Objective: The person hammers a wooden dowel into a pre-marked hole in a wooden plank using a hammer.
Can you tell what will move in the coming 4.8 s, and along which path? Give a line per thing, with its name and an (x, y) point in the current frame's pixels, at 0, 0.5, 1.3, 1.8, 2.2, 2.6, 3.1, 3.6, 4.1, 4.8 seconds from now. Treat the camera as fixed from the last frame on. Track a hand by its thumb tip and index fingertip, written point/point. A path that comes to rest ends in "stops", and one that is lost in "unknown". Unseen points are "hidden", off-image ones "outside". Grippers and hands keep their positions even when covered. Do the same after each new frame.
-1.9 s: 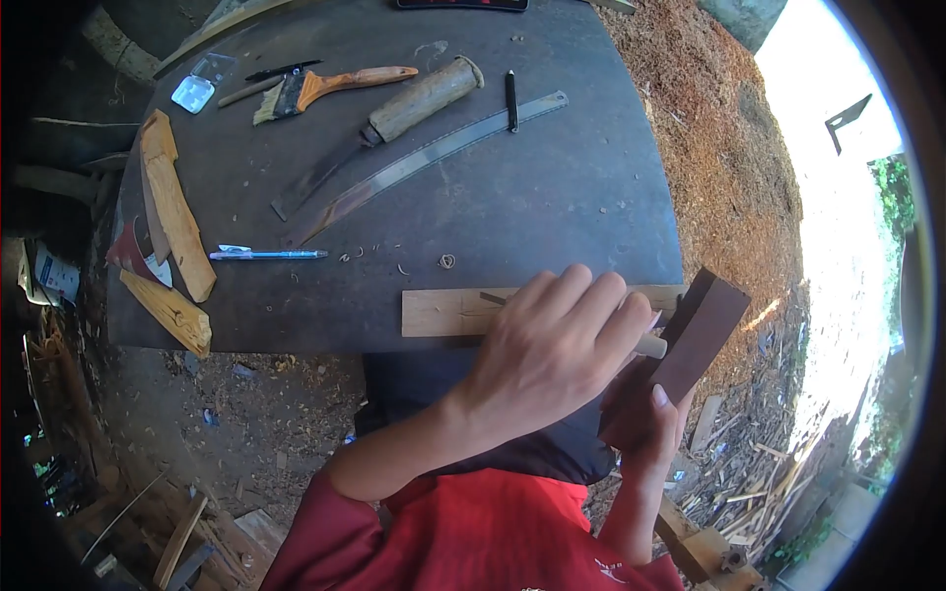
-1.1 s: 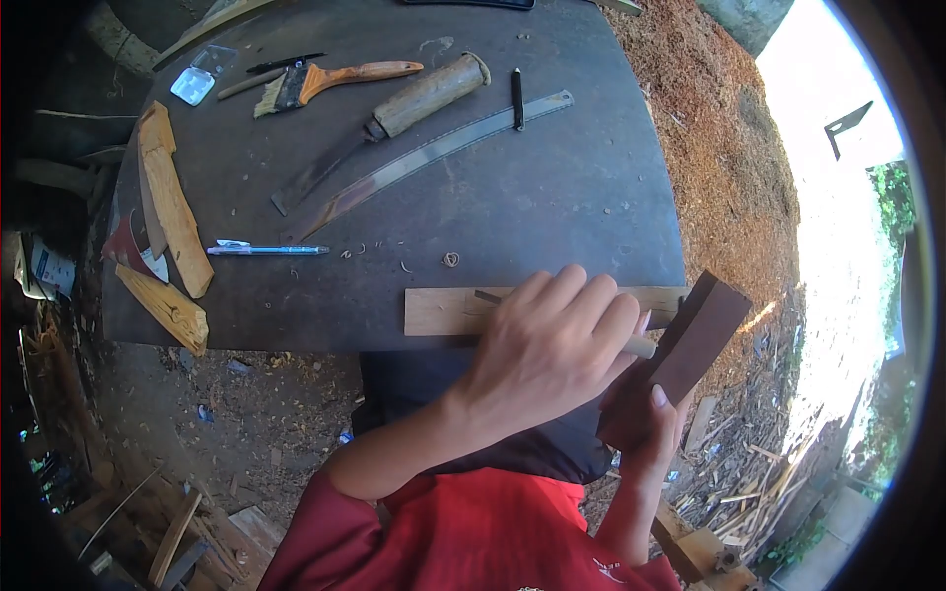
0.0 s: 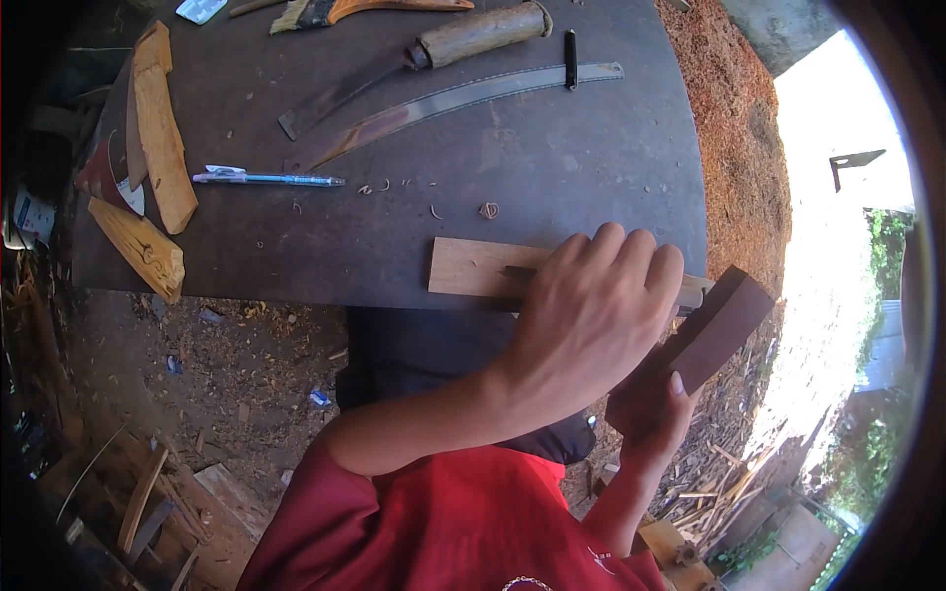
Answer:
small chisel with round wooden handle: (603, 282) (610, 266) (613, 267) (592, 273) (599, 333) (439, 268) (429, 284) (441, 290) (445, 284) (444, 281)
dark brown wooden block mallet: (699, 346) (749, 350) (808, 326) (697, 335) (685, 344) stops
left hand: (645, 303)/(649, 279) (654, 265)/(648, 252) (661, 262)/(635, 261) (643, 282)/(628, 276) (631, 351)/(612, 358) (493, 261)/(481, 240) (494, 268)/(482, 254) (497, 272)/(486, 266) (495, 271)/(483, 261) (491, 273)/(482, 259)
right hand: (678, 373)/(678, 339) (735, 388)/(721, 333) (774, 374)/(768, 302) (716, 387)/(680, 335) (701, 383)/(700, 332) (690, 378)/(698, 307) (684, 384)/(698, 306) (680, 384)/(695, 309) unknown

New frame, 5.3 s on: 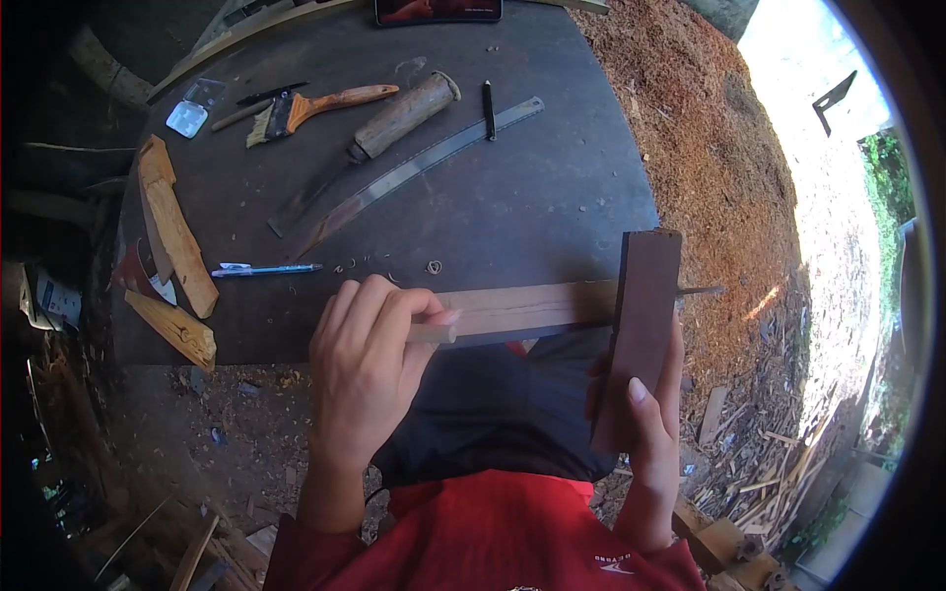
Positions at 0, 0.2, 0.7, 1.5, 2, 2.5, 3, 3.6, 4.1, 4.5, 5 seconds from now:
small chisel with round wooden handle: (401, 332) (400, 337) (402, 356) (441, 373) (443, 372) (459, 372) (472, 368) (493, 348) (676, 333) (680, 305) (692, 293)
dark brown wooden block mallet: (640, 338) (640, 339) (640, 338) (641, 339) (641, 339) (640, 339) (640, 339) (643, 339) (774, 361) (772, 363) (774, 353)
left hand: (444, 320)/(428, 312) (449, 322)/(429, 311) (446, 322)/(423, 334) (483, 330)/(492, 320) (486, 335)/(487, 328) (505, 337)/(505, 333) (515, 337)/(519, 333) (549, 340)/(552, 328) (715, 349)/(709, 332) (725, 317)/(715, 302) (729, 294)/(721, 280)
right hand: (634, 384)/(656, 306) (636, 382)/(662, 303) (633, 384)/(657, 305) (632, 385)/(659, 304) (631, 384)/(660, 305) (635, 380)/(665, 303) (636, 380)/(664, 302) (633, 378)/(657, 303) (758, 408)/(752, 363) (764, 398)/(751, 361) (770, 388)/(752, 348)

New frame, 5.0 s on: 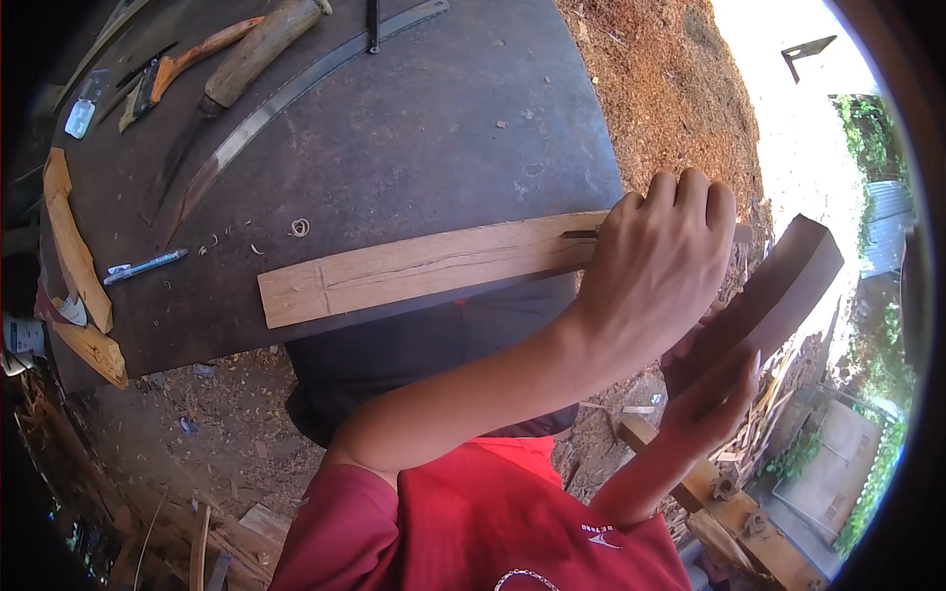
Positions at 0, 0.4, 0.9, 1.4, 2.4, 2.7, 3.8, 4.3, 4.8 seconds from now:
small chisel with round wooden handle: (658, 233) (660, 218) (657, 215) (659, 216) (661, 227) (657, 231) (642, 230) (640, 215) (640, 226)
dark brown wooden block mallet: (760, 312) (813, 308) (813, 301) (813, 299) (816, 282) (796, 280) (773, 286) (798, 271) (771, 288)
left hand: (706, 237)/(698, 219) (707, 212)/(695, 197) (710, 206)/(691, 193) (713, 212)/(691, 196) (715, 225)/(692, 215) (703, 229)/(686, 221) (687, 227)/(670, 216) (685, 201)/(666, 195) (686, 221)/(666, 211)
right hand: (756, 356)/(731, 301) (803, 354)/(789, 294) (803, 351)/(791, 287) (805, 354)/(793, 285) (811, 340)/(801, 275) (800, 336)/(770, 279) (787, 333)/(758, 281) (808, 309)/(770, 259) (778, 335)/(748, 277)

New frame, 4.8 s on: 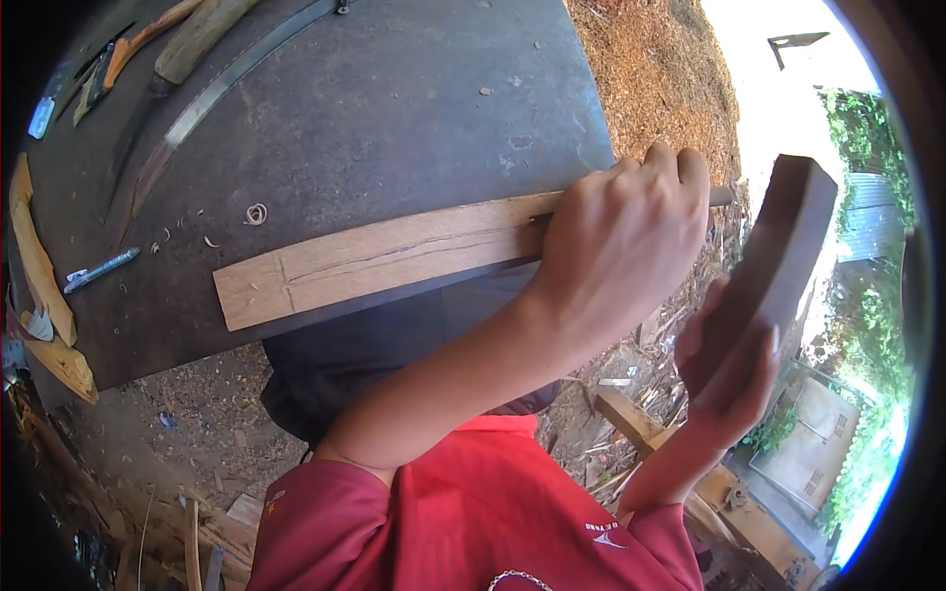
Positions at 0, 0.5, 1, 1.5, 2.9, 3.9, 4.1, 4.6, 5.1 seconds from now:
small chisel with round wooden handle: (634, 207) (624, 204) (612, 205) (617, 215) (594, 252) (443, 350) (415, 359) (427, 388) (462, 391)
dark brown wooden block mallet: (767, 278) (740, 277) (725, 275) (760, 293) (697, 305) (692, 307) stops
left hand: (683, 203)/(664, 192) (682, 198)/(660, 187) (670, 202)/(651, 191) (685, 218)/(661, 208) (659, 280)/(644, 263) (498, 292)/(519, 230) (449, 295)/(485, 253) (485, 323)/(520, 295) (520, 334)/(567, 302)
right hand: (774, 327)/(742, 263) (777, 328)/(728, 268) (756, 319)/(720, 260) (763, 339)/(722, 277) (705, 358)/(706, 275) (695, 355)/(710, 274) stops

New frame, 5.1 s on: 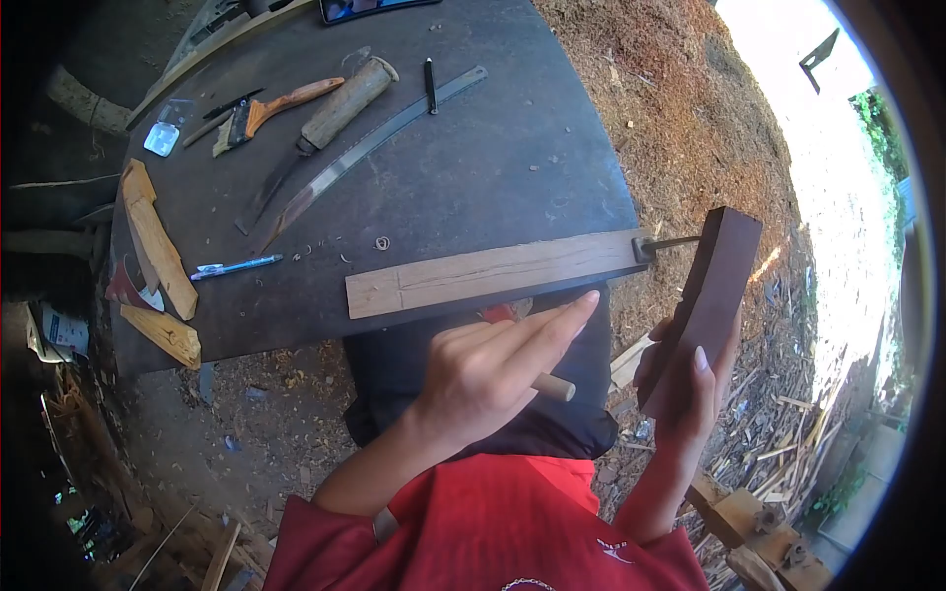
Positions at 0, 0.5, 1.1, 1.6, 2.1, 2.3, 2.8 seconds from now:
left hand: (562, 335)/(587, 300) (563, 333)/(593, 294) (571, 337)/(595, 306) (571, 326)/(586, 276) (574, 326)/(595, 286) (571, 326)/(590, 286) (572, 324)/(586, 287)

